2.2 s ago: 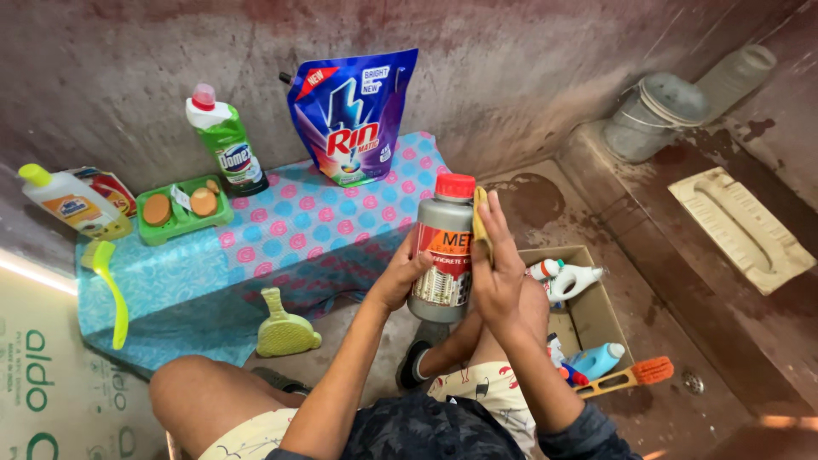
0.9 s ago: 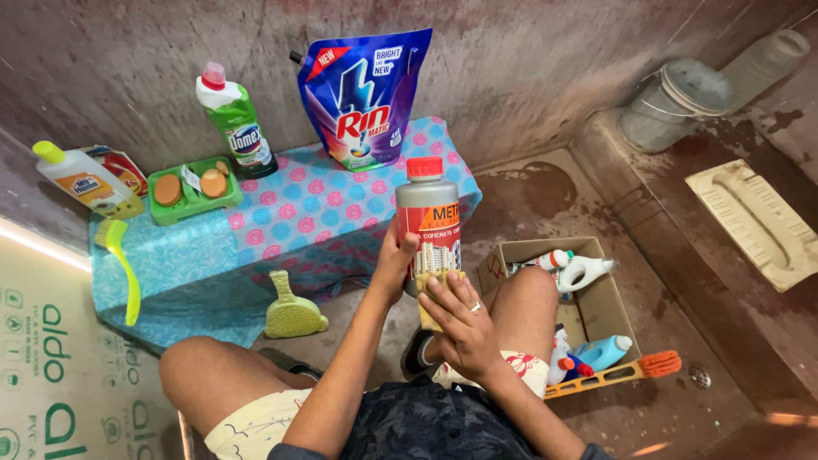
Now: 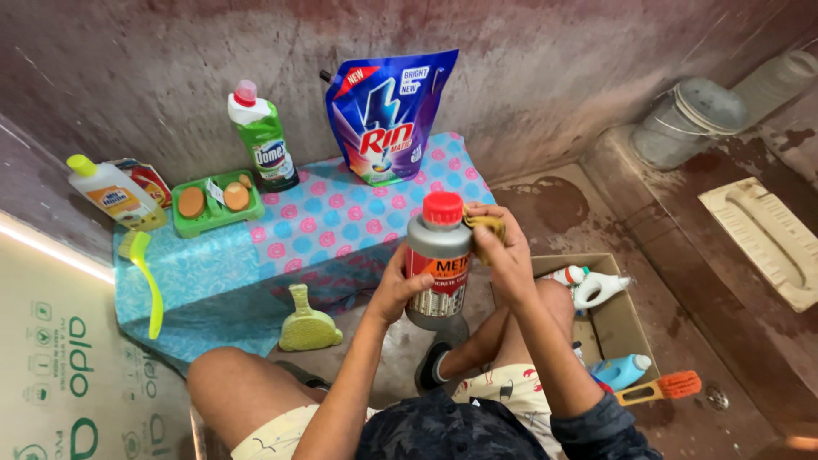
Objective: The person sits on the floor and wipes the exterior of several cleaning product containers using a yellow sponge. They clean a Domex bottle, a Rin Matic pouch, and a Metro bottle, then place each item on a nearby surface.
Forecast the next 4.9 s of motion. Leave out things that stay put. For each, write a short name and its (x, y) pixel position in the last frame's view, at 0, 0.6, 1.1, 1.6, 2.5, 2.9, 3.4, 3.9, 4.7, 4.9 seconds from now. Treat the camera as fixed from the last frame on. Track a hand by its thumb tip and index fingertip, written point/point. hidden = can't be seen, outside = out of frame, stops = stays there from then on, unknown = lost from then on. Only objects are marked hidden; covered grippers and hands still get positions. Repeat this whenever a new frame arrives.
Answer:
grey Metro bottle with red cap: (438, 262) (413, 253) (388, 247) (355, 245) (365, 269) (394, 250) (423, 229) (423, 242) (424, 251) (431, 250)
yellow sponge: (486, 230) (459, 239) (413, 251) (389, 230) (408, 221) (433, 191) (470, 195) (460, 203) (477, 200) (490, 191)
left hand: (430, 279)/(428, 233) (416, 270)/(403, 215) (400, 265)/(374, 210) (363, 263)/(343, 209) (345, 261)/(355, 219) (390, 259)/(381, 201) (441, 239)/(413, 179) (444, 249)/(414, 189) (417, 243)/(406, 195) (411, 234)/(424, 199)
right hand: (479, 228)/(471, 213) (453, 250)/(450, 218) (414, 249)/(396, 234) (390, 231)/(372, 219) (401, 225)/(388, 213) (431, 195)/(417, 180) (479, 208)/(454, 177) (467, 213)/(442, 182) (481, 190)/(459, 174) (493, 189)/(480, 174)

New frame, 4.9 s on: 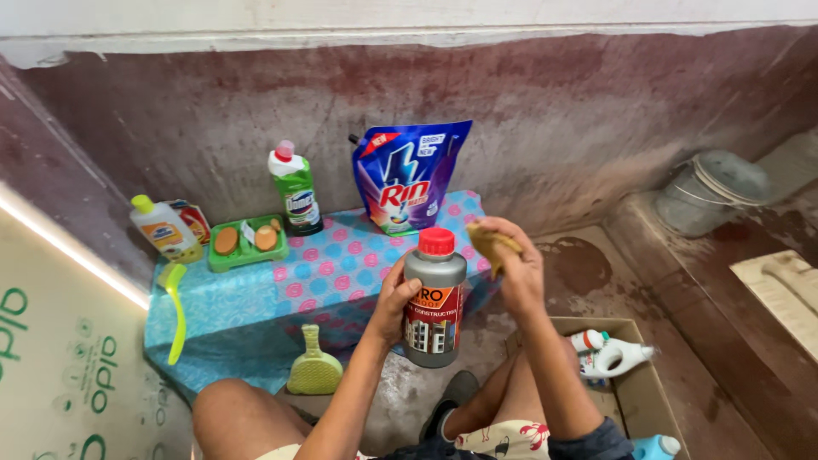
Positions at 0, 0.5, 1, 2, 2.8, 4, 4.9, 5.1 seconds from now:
grey Metro bottle with red cap: (433, 299) (453, 300) (458, 303) (460, 294) (444, 291) (446, 297) (445, 288) (449, 289)
yellow sponge: (491, 247) (499, 276) (508, 280) (506, 277) (489, 301) (493, 291) (490, 258) (498, 278)
left hand: (415, 282)/(430, 250) (434, 279)/(459, 254) (435, 273)/(451, 251) (470, 295)/(450, 249) (452, 305)/(432, 248) (447, 298)/(442, 250) (461, 297)/(444, 248) (461, 298)/(446, 247)
right hand: (494, 245)/(482, 231) (505, 289)/(490, 277) (492, 281)/(491, 261) (498, 268)/(492, 264) (484, 301)/(471, 281) (489, 288)/(477, 278) (477, 284)/(465, 271) (492, 273)/(480, 257)

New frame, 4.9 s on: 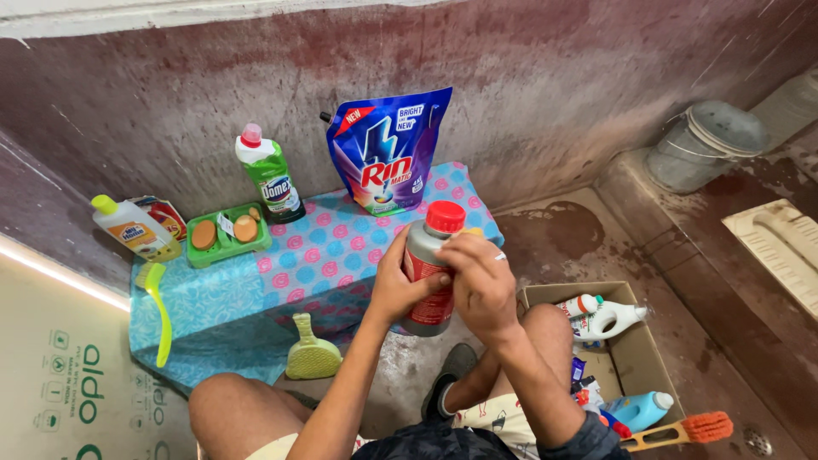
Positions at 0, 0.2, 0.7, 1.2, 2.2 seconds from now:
yellow sponge: (474, 235) (484, 254) (487, 251) (463, 260) (476, 249)
left hand: (447, 277)/(428, 226) (447, 278)/(429, 225) (439, 282)/(434, 237) (442, 281)/(426, 231) (416, 275)/(416, 230)
right hand: (462, 262)/(449, 251) (477, 249)/(464, 235) (479, 252)/(472, 233) (464, 264)/(456, 250) (470, 261)/(462, 239)

